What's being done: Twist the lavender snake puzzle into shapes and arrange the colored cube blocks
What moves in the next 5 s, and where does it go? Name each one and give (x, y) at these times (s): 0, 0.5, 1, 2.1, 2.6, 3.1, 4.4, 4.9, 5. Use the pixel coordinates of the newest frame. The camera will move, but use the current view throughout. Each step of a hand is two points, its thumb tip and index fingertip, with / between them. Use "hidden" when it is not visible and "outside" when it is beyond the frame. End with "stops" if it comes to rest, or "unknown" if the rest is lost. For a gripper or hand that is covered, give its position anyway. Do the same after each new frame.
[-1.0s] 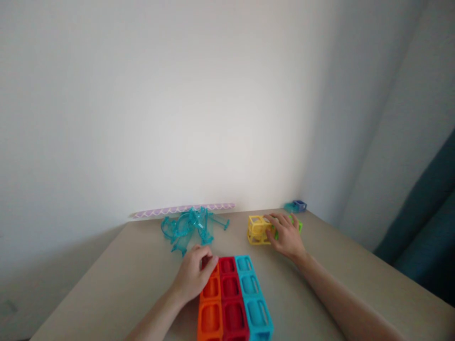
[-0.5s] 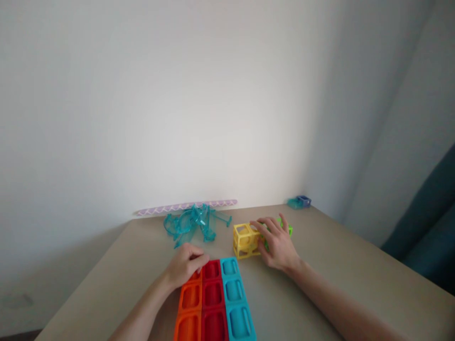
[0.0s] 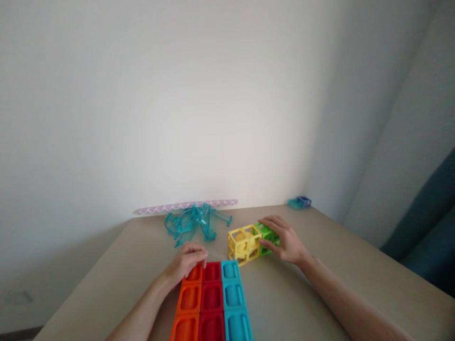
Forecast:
orange cube block: (189, 298) (191, 323) stops
orange cube block: (185, 329) (195, 333) stops
red cube block: (212, 297) (220, 303) stops
red cube block: (212, 328) (223, 331) stops
yellow cube block: hidden hidden hidden (233, 248) (230, 259) (227, 259) (237, 248) (250, 265) (249, 265)
green cube block: hidden hidden hidden (254, 249) (241, 243) (238, 241) (248, 233) (266, 260) (264, 261)
yellow cube block: hidden hidden hidden (218, 235) (213, 245) (211, 247) (200, 238) stops
green cube block: hidden hidden hidden (240, 232) (226, 231) (222, 232) (208, 223) stops
yellow cube block: hidden hidden hidden (205, 247) (200, 261) (200, 263) (187, 257) stops
green cube block: hidden hidden hidden (186, 268) (179, 285) (181, 290) (172, 285) stops
yellow cube block: hidden hidden hidden (217, 266) (214, 279) (214, 280) (205, 267) (202, 262) (205, 266)
green cube block: hidden hidden hidden (196, 292) (191, 312) (197, 314) (189, 302) (185, 296) (186, 300)
left hand: (209, 251)/(205, 269) (203, 241)/(206, 240) (210, 244)/(206, 225) (195, 254)/(210, 239) (192, 270)/(213, 237) (204, 265)/(211, 232) (196, 238)/(199, 225) (192, 235)/(201, 234) (192, 235)/(202, 233)
right hand: (262, 239)/(258, 221) (263, 229)/(262, 226) (234, 230)/(230, 227) (244, 226)/(237, 235) (237, 242)/(223, 232) (227, 246)/(227, 236) (240, 231)/(236, 235) (253, 251)/(261, 256) (252, 255)/(259, 260)

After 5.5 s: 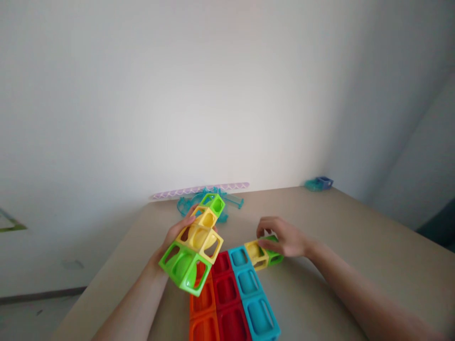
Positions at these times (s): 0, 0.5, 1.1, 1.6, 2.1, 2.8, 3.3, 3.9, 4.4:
orange cube block: (203, 271) (203, 271) (206, 278) (208, 283) (199, 252) stops
orange cube block: (203, 300) (203, 300) (205, 302) (246, 292) (237, 268) stops
orange cube block: (204, 329) (204, 329) outside (255, 336) (241, 302) (241, 302) (241, 302) (241, 302) (241, 280)
red cube block: (222, 263) (222, 263) (223, 272) (224, 278) (217, 248) stops
red cube block: (233, 323) (233, 323) outside (281, 334) (265, 301) (265, 301) (265, 301) (265, 301) (269, 287)
blue cube block: (248, 282) (249, 280) (250, 278) (293, 276) (283, 267) stops
blue cube block: (261, 316) (261, 316) (261, 316) (261, 316) (261, 316) (261, 316) (261, 316) (261, 316) (295, 295)
yellow cube block: (257, 254) (261, 266) stops
green cube block: (273, 250) (281, 262) stops
yellow cube block: (204, 218) (151, 262) (152, 262) (152, 262) (168, 270) (194, 281) (196, 273) stops
green cube block: (213, 204) (163, 245) (165, 247) (165, 247) (184, 259) (215, 277) (217, 271) stops
yellow cube block: (192, 237) (132, 287) (135, 284) (135, 284) hidden hidden (182, 269) (171, 283) (165, 280)
green cube block: (175, 261) (103, 325) (110, 315) (110, 315) (130, 296) (151, 276) (145, 280) (136, 285) (141, 282)
yellow cube block: (210, 245) (151, 295) (150, 286) (150, 286) (159, 300) (172, 323) (177, 303) (164, 309) (154, 313)
green cube block: (193, 274) (132, 328) hidden hidden hidden (157, 317) (141, 318) (117, 320) (126, 315)
left hand: (199, 217)/(209, 216) (144, 262)/(151, 248) (263, 264)/(262, 264) (256, 255)/(263, 250) unknown
right hand: (260, 242)/(260, 241) outside/(199, 305) (215, 339)/(214, 309) outside/(249, 299) (257, 320)/(241, 274) (255, 317)/(238, 271) (232, 330)/(213, 266) (215, 263)/(206, 243) (217, 260)/(205, 241)

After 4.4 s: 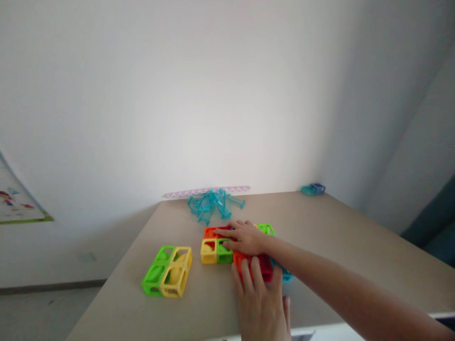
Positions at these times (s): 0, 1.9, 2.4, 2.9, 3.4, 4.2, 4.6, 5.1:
orange cube block: (242, 263) (174, 261) stops
red cube block: (264, 266) (224, 268) stops
blue cube block: (284, 270) (238, 268) stops
yellow cube block: (182, 259) (286, 333) (292, 302) (296, 279) (282, 260) (243, 259) stops
green cube block: (164, 258) (264, 297) (271, 275) (277, 277) (265, 261) (226, 257) stops
yellow cube block: (174, 281) hidden hidden (180, 299) (218, 297) (226, 291) (217, 291) (231, 285)
green cube block: (154, 280) (249, 322) (213, 297) (189, 279) (208, 275) hidden hidden (211, 284)
right hand: (223, 245)/(213, 231) (253, 294)/(241, 278) (266, 292)/(255, 255) (274, 290)/(283, 244) (265, 272)/(270, 232) (254, 282)/(250, 241) (240, 284)/(235, 239) (250, 276)/(241, 243)

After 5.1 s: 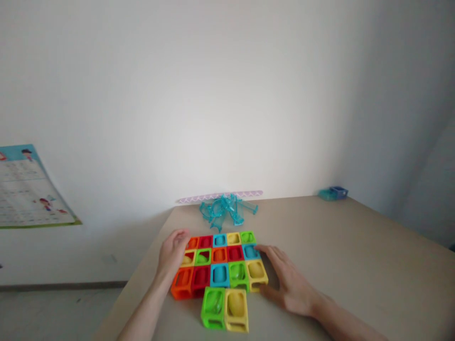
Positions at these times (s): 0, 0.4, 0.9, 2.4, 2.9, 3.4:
orange cube block: (192, 243) (204, 241) (205, 238) (206, 234) stops
left hand: (189, 237)/(190, 237) (204, 230)/(206, 237) (210, 234)/(209, 240) (205, 223)/(206, 230) stops
right hand: (266, 288)/(256, 252) (270, 305)/(249, 252) (209, 268)/(210, 231) unknown

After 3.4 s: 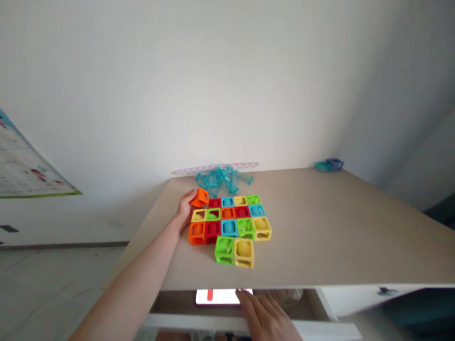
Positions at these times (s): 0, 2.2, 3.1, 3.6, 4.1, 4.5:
orange cube block: (200, 198) (188, 189) (200, 191) (196, 187) (194, 184) (193, 183)
orange cube block: (197, 233) (197, 233) (192, 233) (212, 190) (211, 185) (212, 184)
left hand: (198, 191)/(200, 196) (181, 182)/(186, 186) (197, 186)/(203, 192) (199, 184)/(205, 188) (202, 186)/(204, 185) (203, 188)/(206, 186)

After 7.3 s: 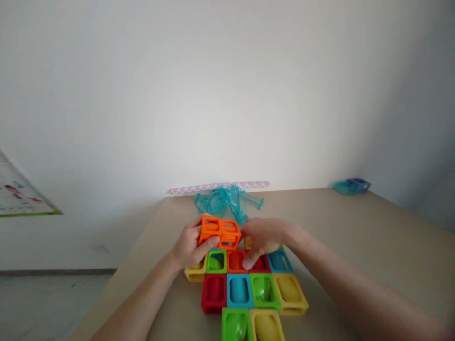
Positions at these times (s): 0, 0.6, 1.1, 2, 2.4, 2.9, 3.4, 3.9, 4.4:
orange cube block: (210, 230) (204, 229) (200, 223) (203, 226) (202, 229) (201, 229) (201, 225) (200, 229) (201, 229)
orange cube block: (237, 261) (235, 264) (239, 248) (244, 226) (243, 229) (242, 235) (242, 226) (244, 230) (245, 230)
orange cube block: (230, 234) (223, 234) (219, 222) (223, 226) (222, 229) (222, 231) (221, 226) (222, 230) (223, 229)
left hand: (216, 238)/(223, 235) (210, 228)/(216, 232) (210, 224)/(211, 230) (214, 235)/(215, 225) (211, 234)/(217, 227) (210, 227)/(216, 221) (209, 230)/(211, 230) (214, 240)/(215, 232) (216, 241)/(213, 233)
right hand: (247, 273)/(236, 251) (240, 278)/(244, 267) (237, 252)/(254, 247) (233, 240)/(237, 212) (234, 239)/(236, 220) (237, 242)/(228, 225) (237, 240)/(238, 208) (239, 244)/(238, 219) (239, 244)/(241, 223)

